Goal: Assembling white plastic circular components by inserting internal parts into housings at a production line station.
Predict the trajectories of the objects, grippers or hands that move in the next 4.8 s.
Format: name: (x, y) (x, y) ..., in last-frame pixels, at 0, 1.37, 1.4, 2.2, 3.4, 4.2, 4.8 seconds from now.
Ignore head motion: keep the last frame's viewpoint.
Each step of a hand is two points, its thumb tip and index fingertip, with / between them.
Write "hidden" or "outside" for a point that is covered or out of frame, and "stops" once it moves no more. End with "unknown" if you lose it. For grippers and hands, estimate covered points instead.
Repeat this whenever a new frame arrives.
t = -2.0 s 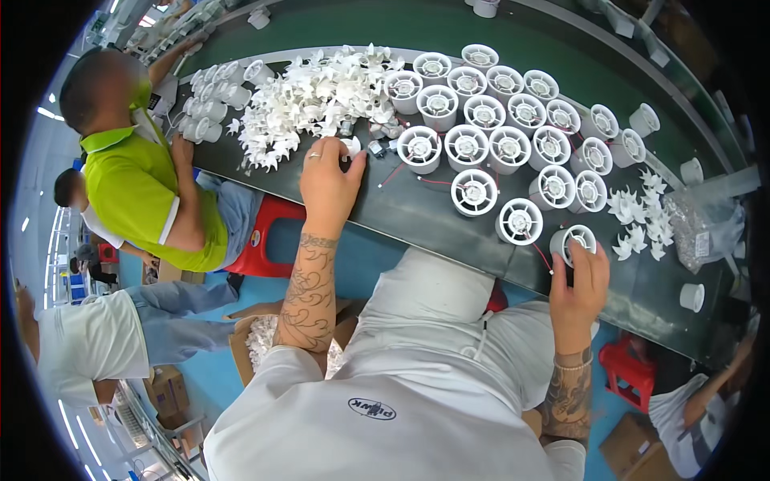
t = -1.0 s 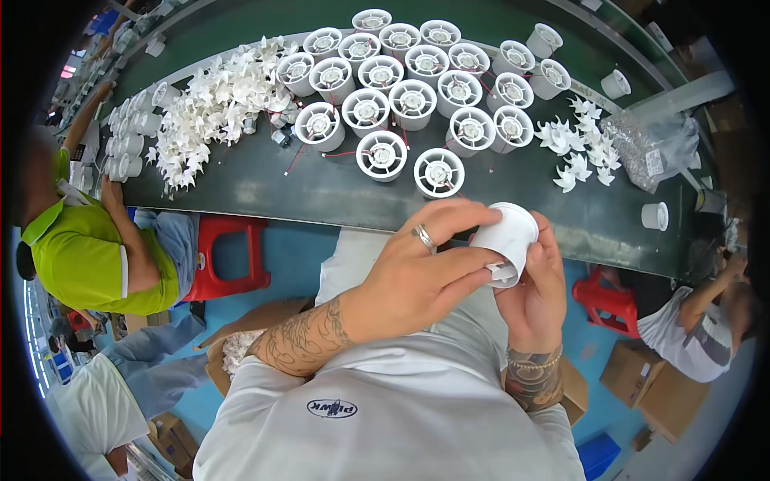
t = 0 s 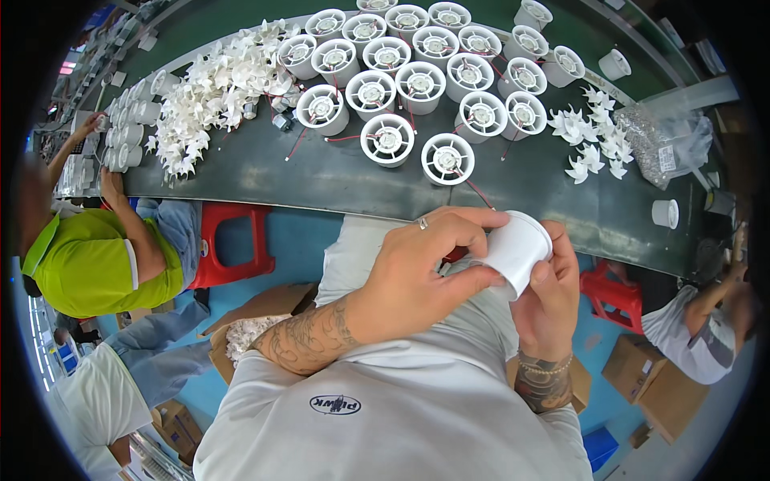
white round fan housing: (515, 251) (652, 196) stops
white round fan housing: (525, 115) (517, 117) (519, 123) (534, 185) (510, 247) (615, 199) (629, 202)
white round fan housing: (614, 64) (614, 64) (614, 64) (614, 64) (614, 64) (614, 64) outside
small white fan impeller: hidden (227, 136) (227, 139) (213, 159) hidden hidden hidden
left hand: (485, 276)/(481, 247) (241, 125)/(226, 127) (243, 128)/(229, 129) (234, 154)/(236, 148) (485, 271)/(495, 222) (414, 221)/(409, 184) (351, 5)/outside
right hand: (540, 263)/(535, 228) (505, 145)/(516, 115) (508, 147)/(518, 120) (534, 201)/(546, 177) (543, 257)/(535, 221) (610, 231)/(626, 204) (507, 1)/outside

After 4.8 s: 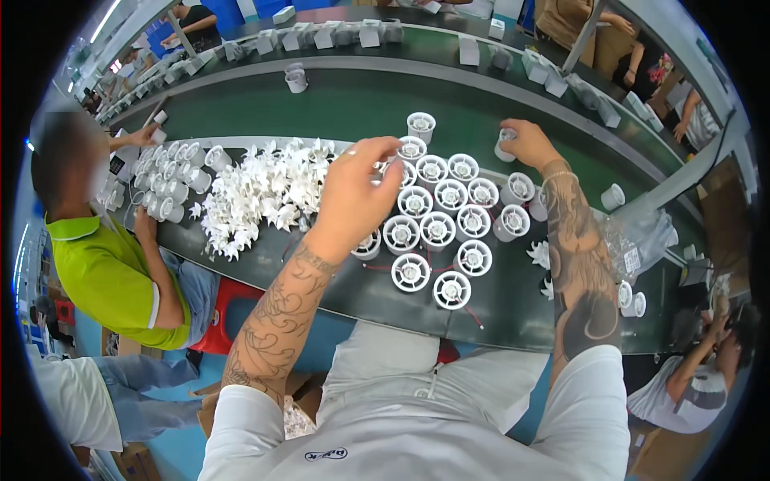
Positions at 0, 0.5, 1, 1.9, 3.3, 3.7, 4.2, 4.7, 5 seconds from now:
white round fan housing: (508, 144) (525, 303) (529, 305) (528, 304) (526, 316) (527, 314) (529, 321) (519, 343) (511, 342)
white round fan housing: (420, 126) (425, 137) (434, 145) (452, 161) (416, 153) stops
small white fan impeller: hidden hidden hidden hidden (283, 213) (254, 233) (464, 333) (499, 360) (495, 360)
left hand: (399, 162)/(398, 142) (435, 135)/(432, 121) (457, 148)/(461, 146) (455, 149)/(459, 152) (288, 220)/(277, 206) (259, 233)/(257, 221) (453, 332)/(461, 316) (482, 361)/(490, 351) (475, 363)/(478, 353)
right hand: (508, 144)/(505, 125) (504, 311)/(522, 284) (506, 307)/(526, 281) (508, 306)/(529, 281) (517, 316)/(536, 307) (504, 322)/(521, 317) (547, 312)/(535, 298) (540, 338)/(526, 318) (538, 338)/(522, 317)

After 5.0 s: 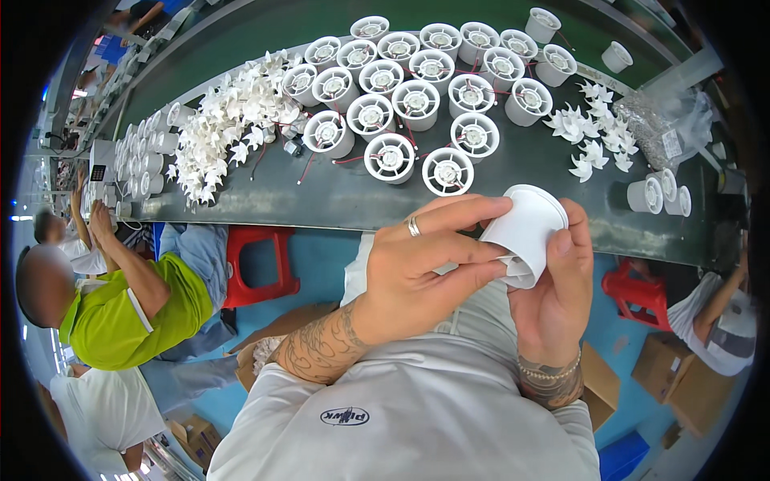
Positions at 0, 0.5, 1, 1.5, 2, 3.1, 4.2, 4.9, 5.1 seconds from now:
white round fan housing: (525, 233) (520, 240) (528, 242) (624, 193) (675, 190) hidden hidden hidden hidden
white round fan housing: (543, 24) (543, 24) (543, 24) (543, 24) (543, 24) (540, 161) (567, 216) (551, 238) (552, 238)
small white fan impeller: hidden hidden hidden hidden hidden hidden (528, 246) (537, 268) (539, 267)
left hand: (489, 270)/(490, 256) (493, 268)/(473, 235) (504, 275)/(512, 209) (436, 238)/(442, 204) (291, 205)/(292, 197) (255, 154)/(247, 158) (506, 250)/(523, 229) (509, 264)/(513, 255) (507, 268)/(511, 263)
right hand: (574, 231)/(547, 202) (556, 246)/(551, 211) (565, 228)/(540, 197) (605, 204)/(618, 190) (664, 198)/(675, 190) (542, 171)/(554, 129) (604, 223)/(586, 189) (602, 231)/(573, 203) (607, 232)/(579, 200)

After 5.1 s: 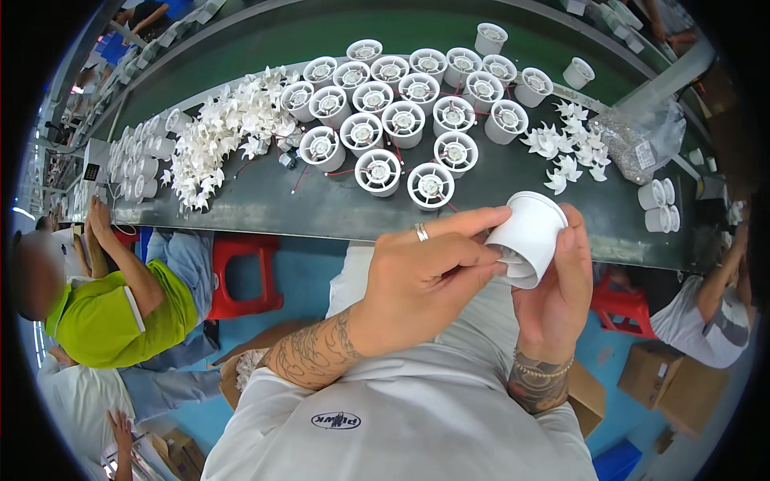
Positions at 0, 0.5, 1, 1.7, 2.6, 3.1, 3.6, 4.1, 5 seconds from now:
white round fan housing: (526, 238) (527, 236) (525, 230) (524, 230) hidden hidden (633, 211) stops
white round fan housing: (579, 72) (579, 72) (579, 72) (579, 72) (540, 58) (585, 81) (537, 205) (553, 204) (505, 239)
small white fan impeller: hidden hidden hidden hidden hidden (249, 167) (220, 173) (212, 207) (492, 267)
left hand: (485, 267)/(489, 262) (487, 263)/(491, 258) (489, 260)/(491, 251) (505, 255)/(488, 217) (258, 171)/(252, 162) (260, 162)/(244, 173) (224, 170)/(222, 167) (218, 205)/(214, 204) (468, 268)/(467, 254)
right hand: (577, 231)/(550, 206) (575, 230)/(550, 205) (568, 220)/(551, 201) (562, 210)/(533, 197) (560, 74)/(550, 49) (583, 73)/(591, 66) (528, 224)/(539, 207) (553, 211)/(567, 198) (541, 240)/(518, 196)

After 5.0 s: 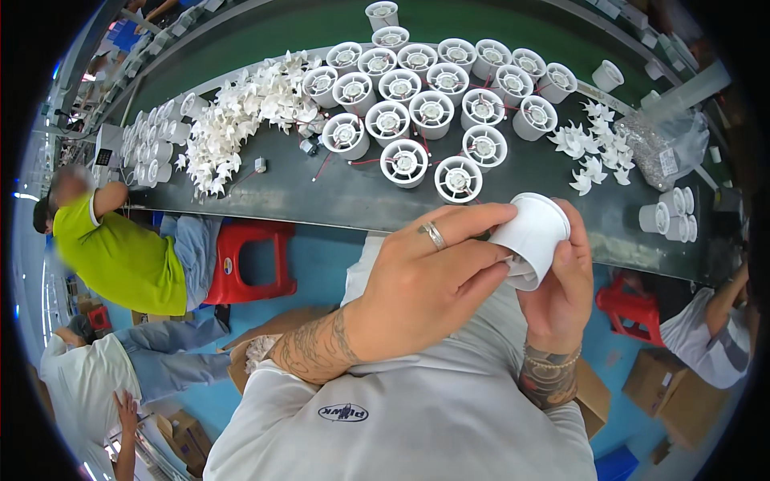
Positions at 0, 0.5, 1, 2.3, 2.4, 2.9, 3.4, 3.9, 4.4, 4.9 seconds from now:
white round fan housing: (531, 239) (517, 234) (514, 233) (501, 226) (508, 223) (503, 240) (503, 236) (507, 238) (492, 230) (502, 261)
small white fan impeller: (517, 268) (510, 262) (509, 264) (490, 260) (494, 279) (493, 279) (499, 278) (505, 266) hidden hidden
left hand: (493, 268)/(494, 254) (487, 273)/(487, 260) (484, 269)/(477, 261) (465, 265)/(467, 257) (470, 274)/(473, 266) (473, 276)/(470, 263) (480, 276)/(475, 262) (488, 263)/(505, 233) (488, 260)/(506, 218) (476, 284)/(500, 241)
right hand: (567, 244)/(545, 196) (567, 235)/(542, 193) (565, 244)/(543, 197) (546, 235)/(542, 195) (553, 222)/(540, 191) (549, 242)/(536, 199) (547, 244)/(536, 198) (547, 231)/(527, 200) (536, 222)/(517, 198) (522, 246)/(511, 227)

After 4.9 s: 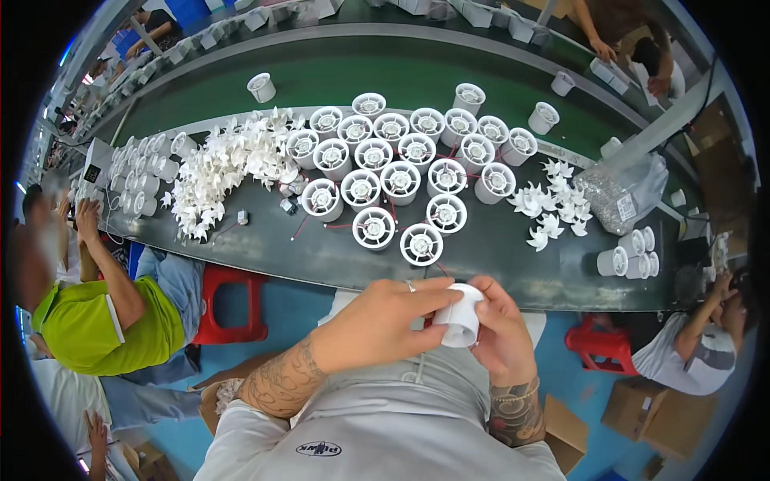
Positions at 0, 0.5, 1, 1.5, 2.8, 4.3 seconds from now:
white round fan housing: (460, 315) (570, 267) (605, 261) stops
white round fan housing: (261, 87) (261, 87) (253, 91) hidden (306, 234) (339, 224)
white round fan housing: (468, 99) (468, 99) (468, 99) (434, 73) (309, 238) (375, 255)
white round fan housing: (543, 117) (543, 117) (543, 117) (524, 91) (498, 221) (498, 221)
white round fan housing: (611, 148) (611, 148) (611, 148) (611, 148) (552, 149) (511, 262)
left hand: (439, 335)/(459, 297) (324, 127)/(317, 101) (266, 81)/(255, 76) (448, 97)/(440, 81) (359, 273)/(340, 225) (365, 270)/(334, 221)
right hand: (480, 300)/(471, 283) (566, 279)/(575, 264) (575, 181)/(582, 156) (524, 112)/(533, 88) (549, 153)/(558, 128) (496, 275)/(529, 242)

